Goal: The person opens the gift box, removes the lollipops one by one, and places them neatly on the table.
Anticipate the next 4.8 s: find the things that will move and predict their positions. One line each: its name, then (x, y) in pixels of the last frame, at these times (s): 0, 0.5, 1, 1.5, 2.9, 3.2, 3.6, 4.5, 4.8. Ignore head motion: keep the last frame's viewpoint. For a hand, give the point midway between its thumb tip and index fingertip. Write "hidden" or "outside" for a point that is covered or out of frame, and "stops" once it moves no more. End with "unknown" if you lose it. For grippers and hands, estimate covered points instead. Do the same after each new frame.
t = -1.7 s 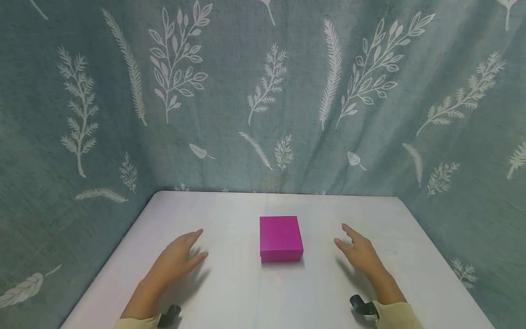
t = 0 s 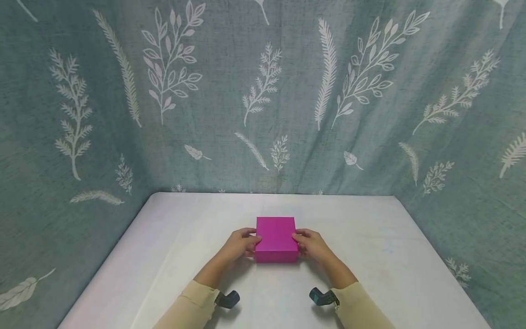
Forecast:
magenta gift box lid: (276, 236) (276, 234) (278, 229) (289, 231) (328, 239) (334, 247) (344, 260) (362, 284) (361, 286)
left hand: (253, 232) (253, 230) (254, 225) (260, 226) (296, 236) (304, 242) (312, 253) (330, 280) (330, 283)
right hand: (285, 232) (286, 229) (289, 224) (299, 227) (339, 238) (344, 241) (354, 255) (371, 277) (369, 277)

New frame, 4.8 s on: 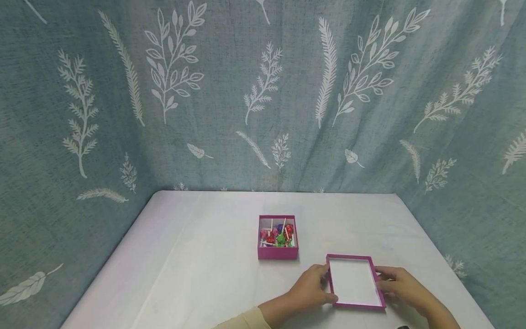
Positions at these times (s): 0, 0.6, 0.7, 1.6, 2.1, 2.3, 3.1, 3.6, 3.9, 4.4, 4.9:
red lollipop: (270, 239) (270, 239) (270, 239) (270, 239) (270, 239) (270, 239) hidden hidden (272, 232) (263, 225) (245, 225)
left hand: (326, 280) (329, 281) (328, 280) (275, 237) (264, 227) (265, 232) (264, 240) (265, 239) (267, 236) (261, 228) (243, 226)
right hand: (366, 275) (368, 278) (368, 276) (298, 227) (292, 224) (288, 224) stops

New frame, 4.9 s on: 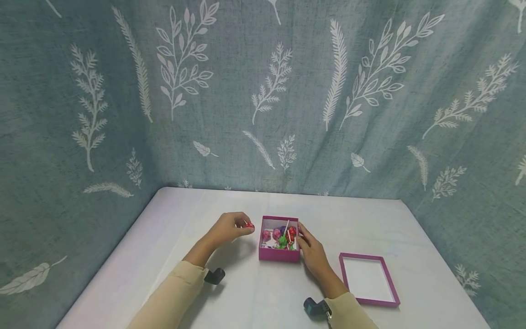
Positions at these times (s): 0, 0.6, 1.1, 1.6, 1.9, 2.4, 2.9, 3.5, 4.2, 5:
green lollipop: (283, 240) (283, 240) (283, 240) (283, 240) (283, 240) (283, 240) (282, 240) (285, 240) (280, 230) (246, 219)
left hand: (246, 227) (242, 230) (238, 228) (240, 219) (259, 220) (276, 235) (277, 240) (280, 239) (279, 229) (245, 220)

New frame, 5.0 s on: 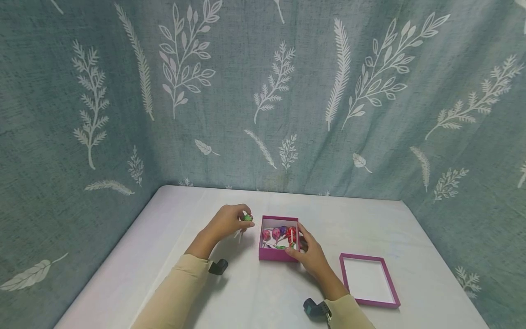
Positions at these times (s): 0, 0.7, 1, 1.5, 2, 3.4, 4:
green lollipop: (247, 218) (230, 221) (230, 222) (228, 225) stops
left hand: (246, 220) (227, 223) (227, 222) (225, 225) (226, 221) (273, 233) (271, 234)

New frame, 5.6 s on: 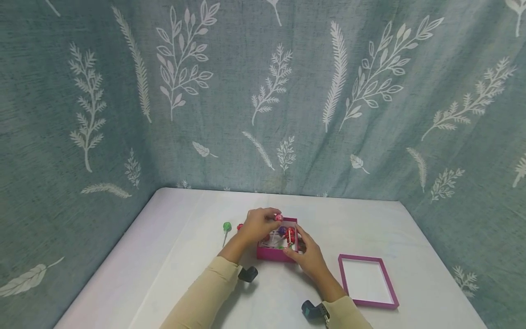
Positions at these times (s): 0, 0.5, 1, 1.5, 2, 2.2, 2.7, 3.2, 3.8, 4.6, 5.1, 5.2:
pink lollipop: (279, 218) (263, 214) (239, 212) (220, 217) (212, 223) (210, 224) stops
left hand: (274, 217) (260, 214) (236, 212) (217, 215) (208, 221) (207, 221) (208, 221) (235, 216) (266, 229) stops

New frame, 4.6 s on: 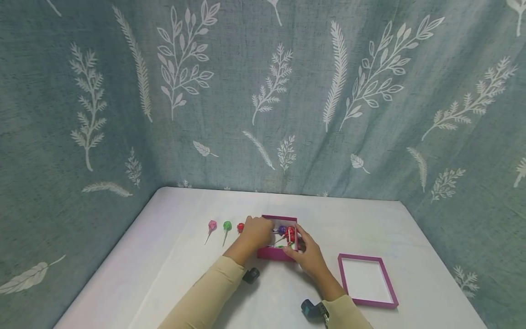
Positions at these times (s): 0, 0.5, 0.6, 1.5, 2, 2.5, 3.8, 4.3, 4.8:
pink lollipop: hidden (271, 230) (272, 228) (262, 217) (238, 212) (215, 215) (199, 222) (199, 222) hidden
left hand: (265, 233) (266, 232) (267, 231) (258, 216) (235, 212) (212, 212) (195, 219) (195, 219) (209, 212)

